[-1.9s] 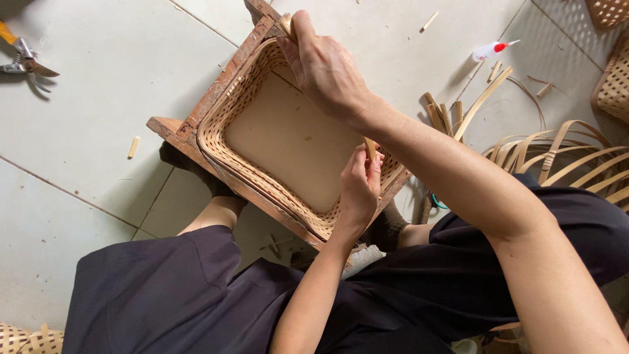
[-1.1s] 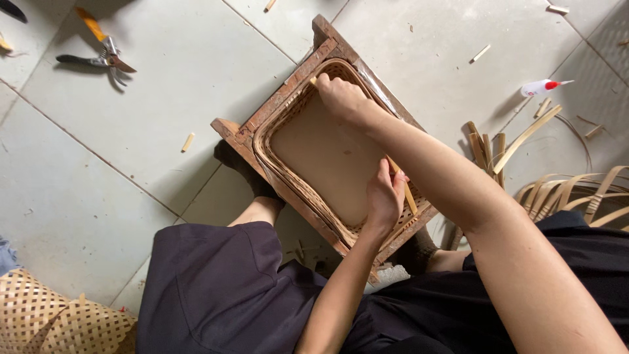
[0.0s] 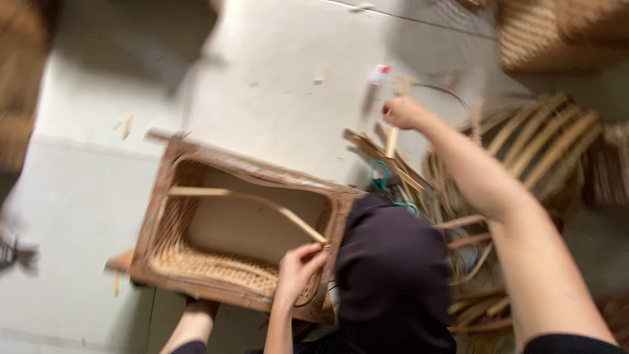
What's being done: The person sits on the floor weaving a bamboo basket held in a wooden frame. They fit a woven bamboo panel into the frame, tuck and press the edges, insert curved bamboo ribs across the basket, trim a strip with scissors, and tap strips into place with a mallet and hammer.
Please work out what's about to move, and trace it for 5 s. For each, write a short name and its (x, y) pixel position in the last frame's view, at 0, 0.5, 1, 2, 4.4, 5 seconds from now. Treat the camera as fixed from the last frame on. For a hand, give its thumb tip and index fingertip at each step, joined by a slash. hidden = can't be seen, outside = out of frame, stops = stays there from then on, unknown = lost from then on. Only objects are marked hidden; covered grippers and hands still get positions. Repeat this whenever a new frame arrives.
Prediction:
wooden frame with woven basket: (246, 231) (246, 231) (239, 233) (220, 254) (220, 254) (215, 180)
long thin bamboo rib: (254, 199) (214, 173) stops
long bamboo rib: (383, 157) (377, 150) (391, 150) (208, 251) (202, 153) (202, 153)
short bamboo strip: hidden hidden hidden (355, 159) (355, 159) (357, 126)
left hand: (320, 253)/(318, 249) (277, 286)/(278, 275) (298, 291)/(295, 276) (307, 242)/(310, 234) unknown
right hand: (380, 116)/(380, 113) (366, 148)/(370, 141) (334, 124)/(339, 121) (163, 241)/(175, 226) (326, 140)/(319, 127) (361, 151)/(359, 146)

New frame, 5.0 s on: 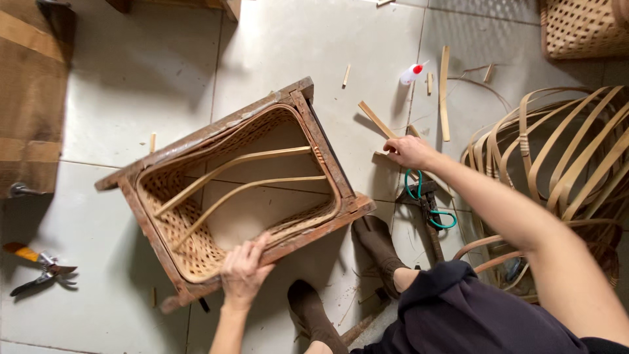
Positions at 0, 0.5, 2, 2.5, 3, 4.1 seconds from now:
wooden frame with woven basket: (241, 192) (261, 206) (262, 203) (273, 205) stops
short bamboo strip: (385, 130) (388, 132) (376, 122) (368, 106) (317, 180) (326, 187)
left hand: (273, 268)/(266, 234) (319, 249)/(312, 234) (325, 263)/(312, 238) (335, 268)/(323, 244) (338, 262)/(326, 242) (260, 152)/(250, 149)
right hand: (389, 154)/(386, 148) (409, 165)/(408, 160) (372, 171)/(364, 170) (368, 102)/(369, 96) (292, 122)/(289, 128) (296, 141)/(298, 141)

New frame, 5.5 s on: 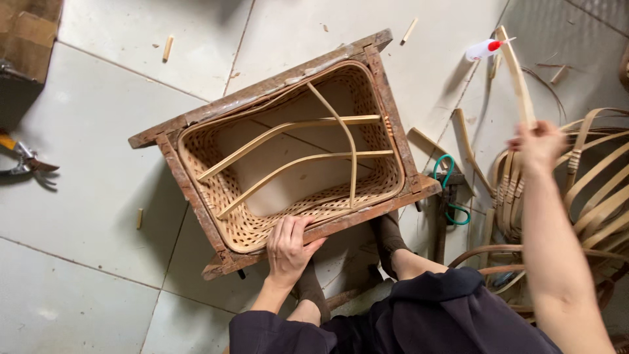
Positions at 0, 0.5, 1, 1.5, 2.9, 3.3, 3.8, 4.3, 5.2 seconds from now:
wooden frame with woven basket: (290, 157) (292, 156) (290, 155) (291, 154) (310, 161) (312, 163) (308, 160) stops
pale bamboo strip: (519, 84) (376, 143) (324, 160) (330, 161) (322, 160) stops
bent bamboo strip: (469, 152) (469, 152) (469, 152) (469, 152) (466, 132) (441, 78) (289, 184) (298, 186) (300, 187)
left hand: (322, 240)/(310, 220) (328, 235)/(311, 225) (330, 216)/(308, 199) (271, 96)/(268, 89) (248, 118)/(249, 109) (257, 118)/(255, 111) stops
right hand: (522, 123)/(527, 121) (390, 73)/(381, 66) (308, 96)/(310, 96) (306, 107)/(310, 103) (459, 109)/(463, 107) (434, 30)/(420, 24) (284, 111)/(282, 113) (273, 121)/(280, 122) (271, 129)/(274, 127)

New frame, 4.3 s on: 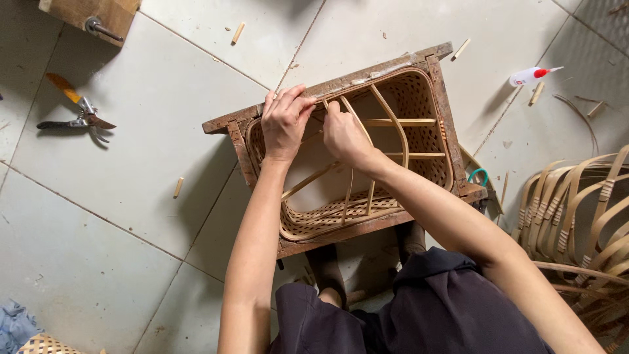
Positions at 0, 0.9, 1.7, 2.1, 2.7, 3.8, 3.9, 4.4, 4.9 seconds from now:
pale bamboo strip: (368, 143) (368, 143) (365, 163) (365, 166) (371, 151) stops
flat bamboo strip: (474, 164) (474, 164) (474, 164) (474, 164) (474, 164) (321, 177) (326, 175) (330, 173) (322, 168)
left hand: (313, 105)/(311, 98) (311, 105)/(310, 98) (321, 101)/(318, 97) (320, 101)/(317, 97) (260, 124)/(272, 107) (293, 114)/(288, 109) (293, 113)/(289, 109) (291, 114)/(287, 111) (250, 147)/(235, 126)
right hand: (324, 112)/(330, 114) (322, 119)/(325, 118) (335, 113)/(343, 113) (340, 118)/(342, 111) (458, 126)/(461, 118) (310, 110)/(308, 113) (306, 114)/(308, 117) (304, 126)/(308, 125) (394, 141)/(387, 117)

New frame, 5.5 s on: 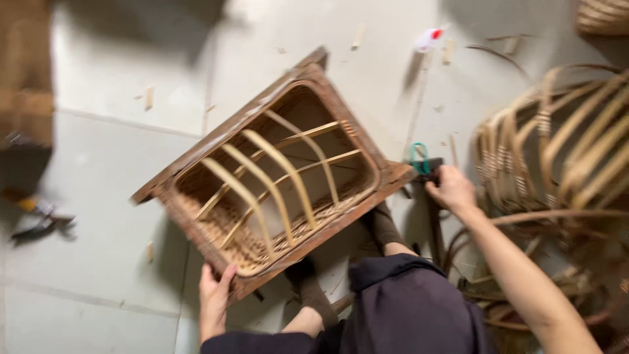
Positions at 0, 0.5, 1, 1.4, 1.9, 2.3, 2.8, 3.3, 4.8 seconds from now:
wooden frame with woven basket: (275, 177) (286, 165) (287, 166) (284, 173) (282, 174) (288, 171) (285, 175) (281, 180) (278, 174)
hammer with wooden handle: (433, 202) (434, 186) (433, 180) (456, 161) (245, 173) (220, 181) (249, 150) (350, 88) (412, 157)
left hand: (235, 264)/(223, 251) (253, 257)/(226, 235) (242, 244)/(227, 231) (222, 223)/(214, 212) (209, 194)/(196, 181) (214, 194)/(197, 181) (216, 176)/(206, 147) (218, 172)/(218, 144) (251, 264)/(229, 245)
right hand: (427, 180)/(437, 171) (423, 187)/(450, 171) (426, 183)/(443, 167) (448, 148)/(462, 138) (274, 158)/(248, 143) (213, 175)/(184, 161) (268, 133)/(244, 111) (357, 86)/(350, 56) (411, 157)/(405, 136)

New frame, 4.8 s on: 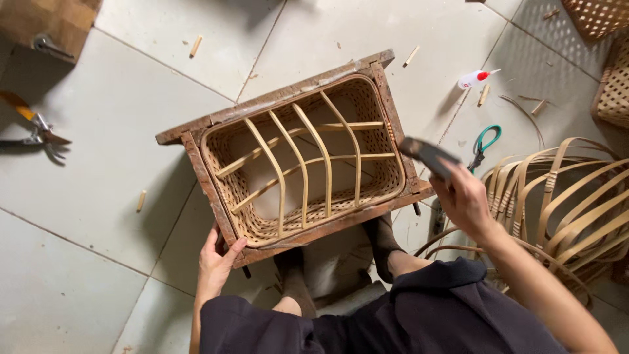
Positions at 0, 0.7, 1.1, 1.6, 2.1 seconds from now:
wooden frame with woven basket: (300, 159) (307, 155) (311, 158) stops
hammer with wooden handle: (447, 172) (408, 221) (361, 225) (328, 226) (354, 164)
left hand: (244, 240)/(225, 217) (251, 236)/(227, 211) (242, 229)/(225, 209) (211, 227)/(220, 210) (237, 201)/(221, 188)
right hand: (431, 178)/(433, 156) (386, 232)/(367, 209) (357, 232)/(315, 225) (305, 242)/(261, 239) (327, 174)/(304, 156)

